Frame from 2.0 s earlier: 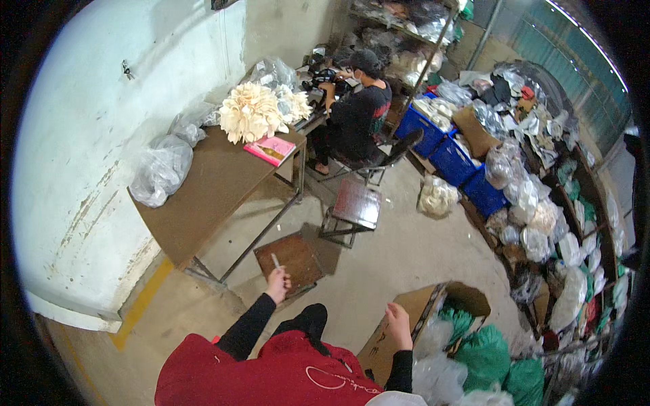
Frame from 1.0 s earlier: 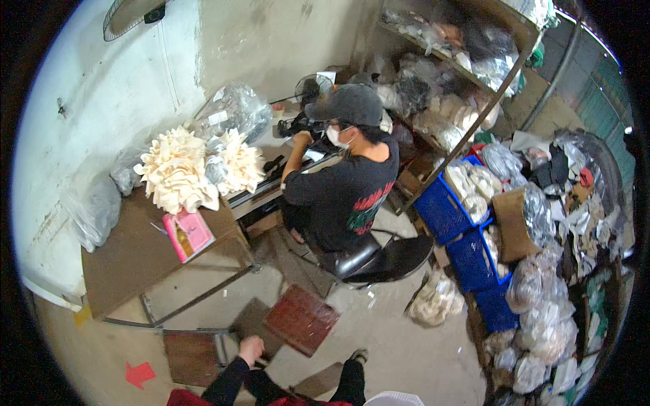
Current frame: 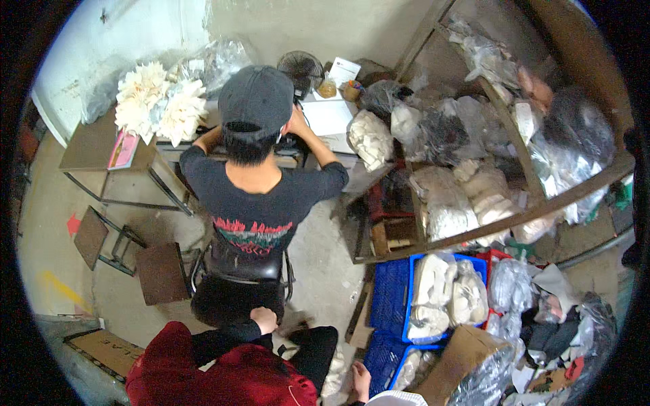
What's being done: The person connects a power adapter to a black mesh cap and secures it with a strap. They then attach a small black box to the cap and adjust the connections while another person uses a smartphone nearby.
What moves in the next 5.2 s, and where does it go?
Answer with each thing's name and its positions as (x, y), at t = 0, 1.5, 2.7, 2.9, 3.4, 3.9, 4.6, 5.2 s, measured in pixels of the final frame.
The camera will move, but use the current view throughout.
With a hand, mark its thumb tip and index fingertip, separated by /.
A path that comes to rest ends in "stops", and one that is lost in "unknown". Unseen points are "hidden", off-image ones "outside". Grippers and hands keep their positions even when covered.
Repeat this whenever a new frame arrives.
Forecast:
black box with cable bundle: hidden hidden (298, 149) (304, 147) (324, 137) (341, 127) (355, 141) (352, 125)
power bank with display: hidden (285, 86) (285, 86) (285, 86) (285, 86) (285, 86) (270, 109) (274, 105)
left hand: (277, 328)/(267, 321) (280, 141)/(271, 151) (299, 153)/(294, 151) (304, 150)/(299, 148) (338, 134)/(316, 142) (338, 129)/(321, 123) (273, 128)/(254, 113) (277, 123)/(258, 111)
right hand: (353, 367)/(354, 363) (314, 142)/(307, 137) (322, 133)/(318, 129) (329, 130)/(326, 124) (331, 143)/(323, 126) (351, 121)/(337, 124) (365, 136)/(367, 139) (366, 118)/(348, 120)

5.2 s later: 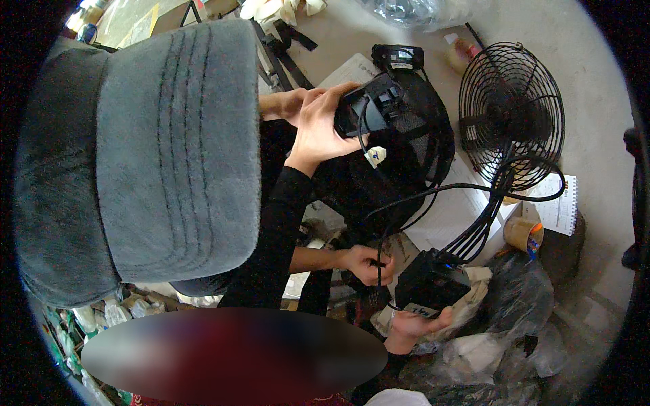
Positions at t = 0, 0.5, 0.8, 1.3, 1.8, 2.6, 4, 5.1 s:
black box with cable bundle: (433, 286) (434, 289) (434, 291) (435, 290) (427, 289) (426, 290) (405, 278) (361, 291)
power bank with display: (366, 110) (387, 125) (392, 135) (394, 138) (396, 139) (395, 140) (367, 144) (367, 144)
black USB camera cable: (457, 187) (457, 187) (457, 187) (457, 187) (457, 187) (457, 187) (457, 187) (450, 248)
left hand: (367, 134)/(355, 83) (381, 153)/(378, 103) (382, 162)/(387, 113) (384, 163)/(388, 115) (385, 164)/(389, 118) (393, 166)/(390, 117) (388, 284)/(387, 243) (357, 315)/(353, 270)
right hand: (449, 314)/(444, 273) (441, 312)/(448, 281) (449, 314)/(446, 287) (448, 314)/(450, 288) (443, 313)/(442, 286) (444, 313)/(440, 285) (410, 304)/(416, 267) (388, 286)/(389, 279)

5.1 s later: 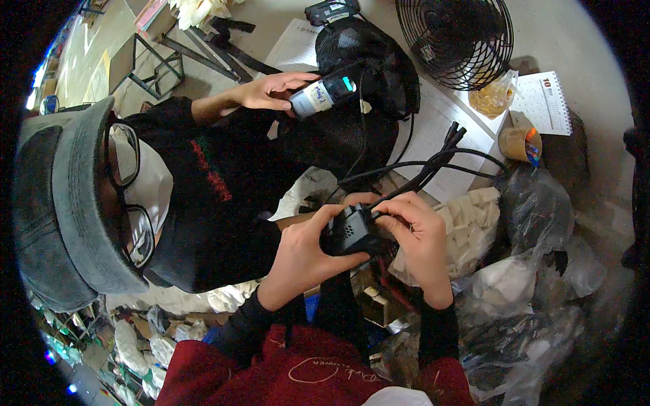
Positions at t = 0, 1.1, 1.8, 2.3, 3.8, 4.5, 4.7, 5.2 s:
black box with cable bundle: (355, 231) (350, 221) (360, 212) (344, 224) (332, 53) outside hidden hidden
black USB camera cable: (437, 164) (443, 150) (451, 130) (445, 105) (371, 182) (437, 161) (442, 167) (413, 165)
left hand: (360, 259)/(343, 213) (360, 246)/(336, 202) (366, 239)/(344, 197) (350, 240)/(332, 200) (288, 64)/(294, 31) unknown
right hand: (380, 219)/(379, 211) (380, 211)/(371, 198) (382, 196)/(382, 188) (434, 161)/(426, 148) (398, 234)/(395, 226) (517, 214)/(516, 186) (518, 212)/(520, 180) (466, 172)/(477, 149)

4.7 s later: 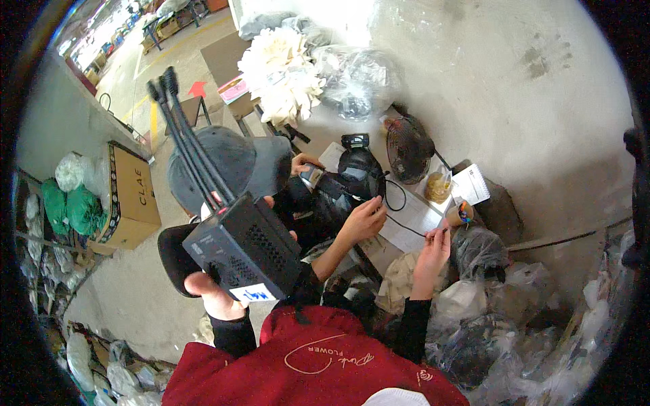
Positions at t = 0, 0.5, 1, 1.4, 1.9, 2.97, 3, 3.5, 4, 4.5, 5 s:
black box with cable bundle: (244, 254) (168, 286) (138, 316) (139, 374) (127, 366) (205, 324) (212, 324) (297, 303) (346, 265) (372, 160) (372, 162)
black power cable with tag: hidden hidden hidden hidden hidden (364, 228) (365, 229) (381, 246) (383, 236) (403, 187) (394, 172)
black USB camera cable: (404, 225) (390, 230) (407, 197) stops
left hand: (176, 283)/(223, 196) (140, 334)/(146, 239) (129, 316)/(132, 286) (323, 207)/(336, 197) (323, 210)/(336, 205) (284, 283)/(302, 246) (278, 294)/(295, 251) (314, 328)/(305, 244) (324, 263)/(348, 237) (358, 154)/(376, 144) (359, 154)/(378, 149)
right hand: (441, 231)/(443, 219) (415, 223)/(422, 213) (342, 145)/(367, 129) (345, 152)/(364, 139) (348, 160)/(367, 151) (367, 232)/(373, 222) (370, 237)/(375, 227) (395, 256)/(389, 248) (400, 246)/(401, 235) (396, 210)/(400, 199) (385, 189)/(387, 185)

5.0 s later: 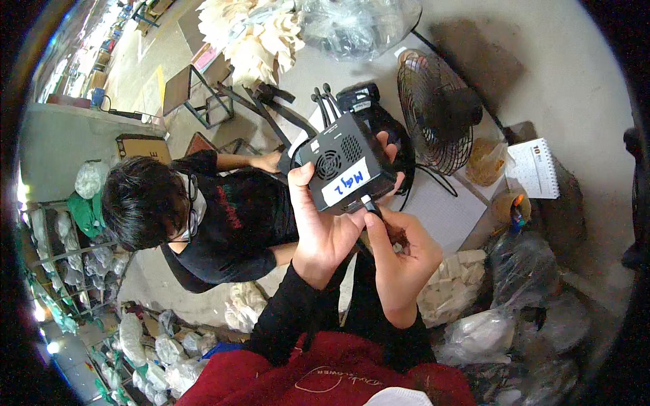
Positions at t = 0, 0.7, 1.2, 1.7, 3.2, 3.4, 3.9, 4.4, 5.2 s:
black box with cable bundle: (343, 165) (339, 223) (303, 291) (302, 302) (352, 280) (350, 282) (347, 286) (350, 278) (349, 278)
black power cable with tag: (372, 208) (391, 218) (345, 235) stops
black USB camera cable: (439, 181) (439, 181) (439, 181) (439, 181) (410, 241) (391, 240) (371, 219) (371, 218) (377, 205)
left hand: (306, 161)/(362, 130) (315, 238)/(347, 180) (284, 310)/(321, 254) (279, 322)/(318, 269) (338, 310)/(355, 255) (335, 313)/(353, 257) (339, 311)/(358, 259) (347, 305)/(364, 251) (347, 304)/(363, 249)
right hand: (369, 219)/(376, 209) (363, 254)/(363, 261) (396, 229)/(396, 221) (375, 188)/(370, 178) (427, 282)/(419, 240) (398, 301)/(363, 276) (371, 286)/(366, 270) (371, 288)/(365, 268) (370, 281)/(365, 266)

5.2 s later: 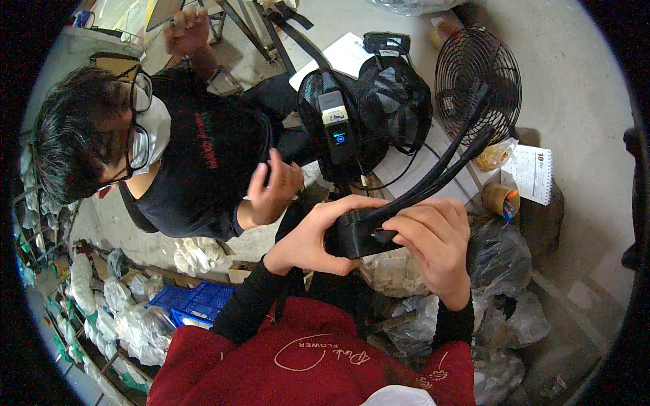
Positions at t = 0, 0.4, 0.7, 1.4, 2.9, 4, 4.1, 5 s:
black box with cable bundle: (363, 233) (362, 235) (361, 236) (370, 218) (374, 281) (430, 293) (438, 268) (437, 220)
black power cable with tag: (364, 181) (364, 181) (364, 181) (364, 181) (364, 181) (392, 199) (357, 217) (345, 216)
black USB camera cable: (432, 154) (441, 154) (440, 157) (434, 141) (425, 188) stops
left hand: (355, 265)/(383, 202) (353, 268)/(383, 203) (354, 275)/(377, 206) (377, 242)/(378, 187) (368, 308)/(384, 260) (310, 222)/(305, 218) (310, 237)/(312, 236) (319, 256)/(327, 252)
right hand: (390, 241)/(393, 222) (388, 240)/(386, 222) (386, 240)/(383, 221) (360, 250)/(388, 182) (443, 224)/(418, 195) (428, 323)/(436, 261) (444, 296)/(454, 232) (435, 236)/(442, 192)

